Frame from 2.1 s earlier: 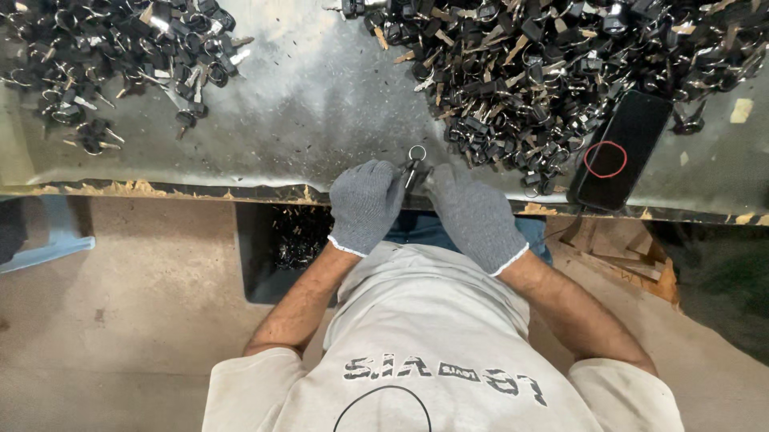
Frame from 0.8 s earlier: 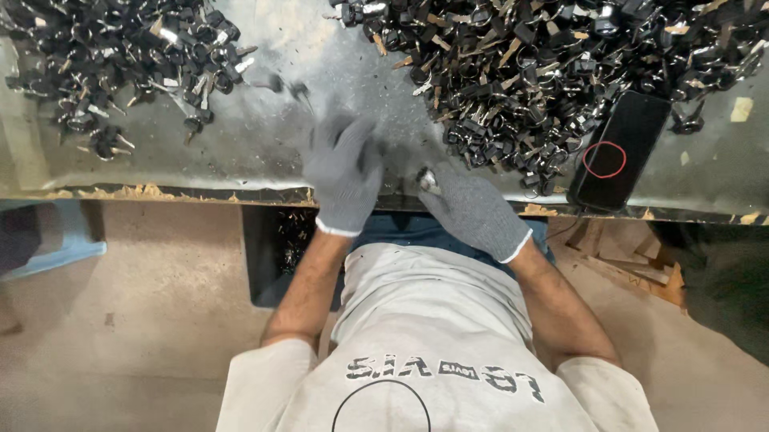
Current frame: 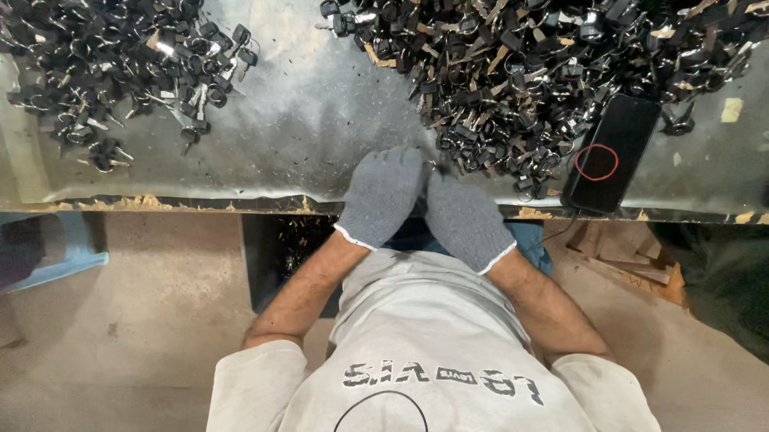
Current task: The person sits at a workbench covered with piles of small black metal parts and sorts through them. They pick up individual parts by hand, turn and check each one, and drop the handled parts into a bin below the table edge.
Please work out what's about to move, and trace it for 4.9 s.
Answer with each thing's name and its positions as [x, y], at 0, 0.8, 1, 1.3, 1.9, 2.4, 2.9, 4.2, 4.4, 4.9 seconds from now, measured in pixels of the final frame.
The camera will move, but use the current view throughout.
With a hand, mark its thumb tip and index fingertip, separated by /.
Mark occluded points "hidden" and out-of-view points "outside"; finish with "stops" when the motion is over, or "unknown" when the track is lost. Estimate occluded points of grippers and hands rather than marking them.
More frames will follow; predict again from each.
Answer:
black-headed keys on a ring: [428, 166] [417, 154] [414, 156] [412, 157] [412, 162] stops
small metal blade tool: hidden hidden [425, 164] [420, 173] [424, 178] [421, 173] hidden [429, 175] [419, 177] [408, 196]
left hand: [414, 170]/[411, 159] [401, 173]/[404, 166] [402, 174]/[404, 156] [402, 173]/[402, 159] [399, 179]/[396, 168] [401, 178]/[402, 163] [395, 187]/[404, 166] [400, 192]/[400, 171] [402, 191]/[406, 176] [405, 162]/[420, 139]
right hand: [437, 202]/[445, 188] [432, 175]/[436, 171] [426, 178]/[433, 157] [418, 186]/[432, 164] [427, 189]/[434, 167] [436, 178]/[443, 168] [419, 188]/[430, 189] [422, 187]/[434, 154] [427, 192]/[435, 183] [409, 214]/[422, 195]

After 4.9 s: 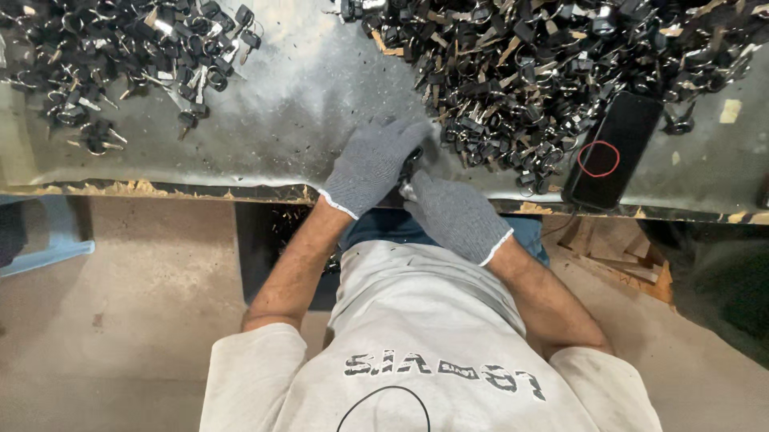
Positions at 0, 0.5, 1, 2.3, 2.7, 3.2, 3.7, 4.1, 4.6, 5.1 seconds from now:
black-headed keys on a ring: [370, 6] [370, 6] [370, 6] [370, 6] [370, 6] [356, 6] [401, 141] [408, 143] stops
small metal blade tool: [407, 190] [415, 163] hidden [416, 175] [420, 166] [425, 163] [427, 177] [413, 163] [413, 160] [413, 157]
left hand: [406, 155]/[422, 132] [398, 166]/[401, 155] [398, 171]/[402, 157] [400, 181]/[393, 178] [404, 173]/[395, 174] [356, 7]/outside [400, 163]/[397, 134] [401, 169]/[394, 159] [393, 174]/[394, 160] [395, 160]/[391, 145]
right hand: [408, 208]/[422, 189] [420, 172]/[432, 165] [426, 171]/[430, 161] [423, 182]/[439, 176] [434, 176]/[439, 170] [425, 181]/[438, 167] [427, 190]/[441, 172] [417, 178]/[430, 168] [419, 168]/[431, 171] [416, 171]/[426, 160]

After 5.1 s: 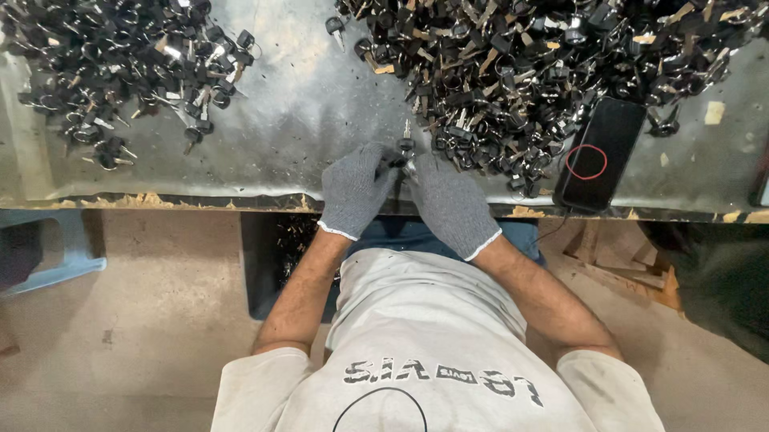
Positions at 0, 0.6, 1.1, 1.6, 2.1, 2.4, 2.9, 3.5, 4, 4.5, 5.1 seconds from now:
left hand: [392, 172]/[388, 157] [392, 183]/[393, 168] [392, 177]/[397, 159] [393, 175]/[394, 164] [391, 182]/[402, 161] [394, 173]/[392, 154] [394, 182]/[398, 164] [400, 187]/[397, 174] [403, 153]/[408, 139] [392, 176]/[393, 166] [395, 181]/[394, 155]
right hand: [413, 182]/[423, 171] [414, 183]/[426, 173] [414, 174]/[416, 169] [420, 166]/[427, 160] [419, 185]/[426, 181] [413, 175]/[428, 153] [416, 194]/[424, 185] [415, 187]/[428, 175] [414, 189]/[426, 178] [419, 174]/[421, 166] [413, 187]/[418, 144]

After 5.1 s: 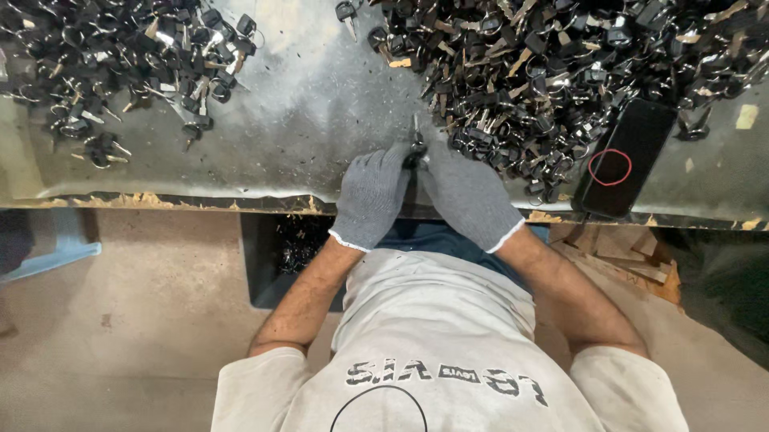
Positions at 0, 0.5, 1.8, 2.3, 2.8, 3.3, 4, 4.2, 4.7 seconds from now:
black-headed keys on a ring: [416, 151] [413, 148] [237, 77] stops
black-headed keys on a ring: [346, 13] [346, 13] [433, 158] [416, 147] [418, 143] [419, 148] [416, 150] [417, 143] [426, 161]
left hand: [403, 173]/[403, 147] [401, 175]/[402, 154] [427, 164]/[429, 143] [404, 170]/[407, 159] [408, 162]/[413, 150] [403, 169]/[406, 159] [400, 181]/[412, 156] [400, 175]/[409, 147] [410, 183]/[404, 183]
right hand: [422, 180]/[428, 135] [421, 176]/[431, 145] [429, 186]/[438, 169] [436, 168]/[442, 155] [434, 169]/[437, 160] [433, 171]/[434, 159] [431, 179]/[437, 174] [412, 187]/[421, 172] [439, 183]/[446, 180]

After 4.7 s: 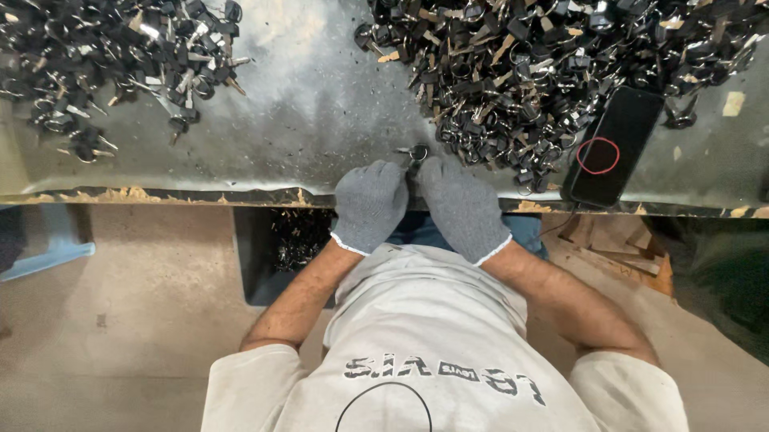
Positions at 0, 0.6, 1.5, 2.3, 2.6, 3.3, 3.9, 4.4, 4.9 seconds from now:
black-headed keys on a ring: [417, 155] [417, 150] [410, 153] [408, 151] [403, 150] [409, 160] [225, 83] stops
black-headed keys on a ring: [367, 37] [367, 37] [367, 37] [367, 37] [367, 37] [367, 37] [365, 33] [407, 161] [406, 147]
left hand: [402, 177]/[396, 178] [419, 155]/[416, 138] [395, 172]/[396, 160] [391, 171]/[386, 135] [389, 171]/[394, 144] [397, 183]/[392, 185] [376, 36]/[351, 27] [398, 171]/[395, 147] [396, 169]/[395, 153]
right hand: [431, 177]/[438, 174] [415, 200]/[425, 180] [418, 173]/[425, 171] [421, 176]/[434, 166] [406, 180]/[414, 147] [404, 192]/[417, 183] [414, 174]/[426, 161] [427, 183]/[437, 175] [415, 180]/[425, 165]

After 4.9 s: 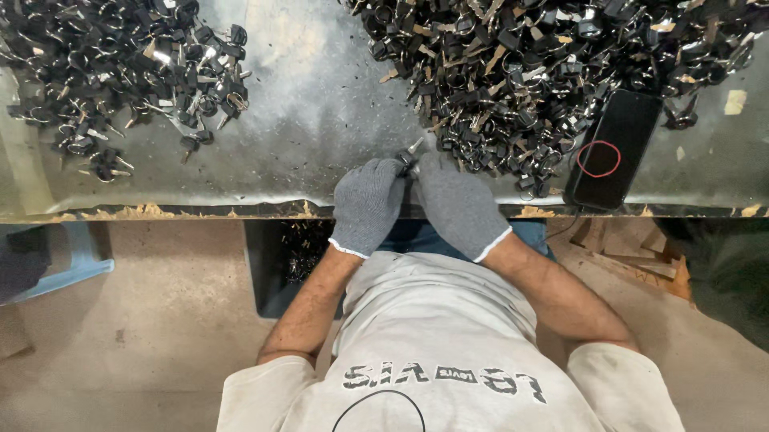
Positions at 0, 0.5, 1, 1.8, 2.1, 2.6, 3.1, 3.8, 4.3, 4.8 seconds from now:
black-headed keys on a ring: [407, 157] [409, 156] [414, 159] [404, 150] [417, 170] [417, 166] [408, 157] stops
small metal blade tool: [415, 170] hidden hidden [411, 168] [428, 176] [420, 185] [412, 194] [414, 176] [426, 172] hidden
left hand: [400, 179]/[397, 163] [399, 179]/[401, 168] [399, 181]/[402, 171] [397, 184]/[398, 152] [403, 182]/[394, 177] [405, 186]/[397, 187] [401, 160]/[400, 146] [397, 182]/[394, 170] [398, 182]/[395, 171] [398, 181]/[401, 165]
right hand: [419, 189]/[428, 174] [423, 183]/[425, 173] [428, 179]/[429, 170] [403, 189]/[413, 171] [427, 191]/[439, 180] [428, 182]/[441, 170] [415, 210]/[426, 190] [411, 188]/[423, 172] [419, 187]/[435, 172] [420, 180]/[429, 171]

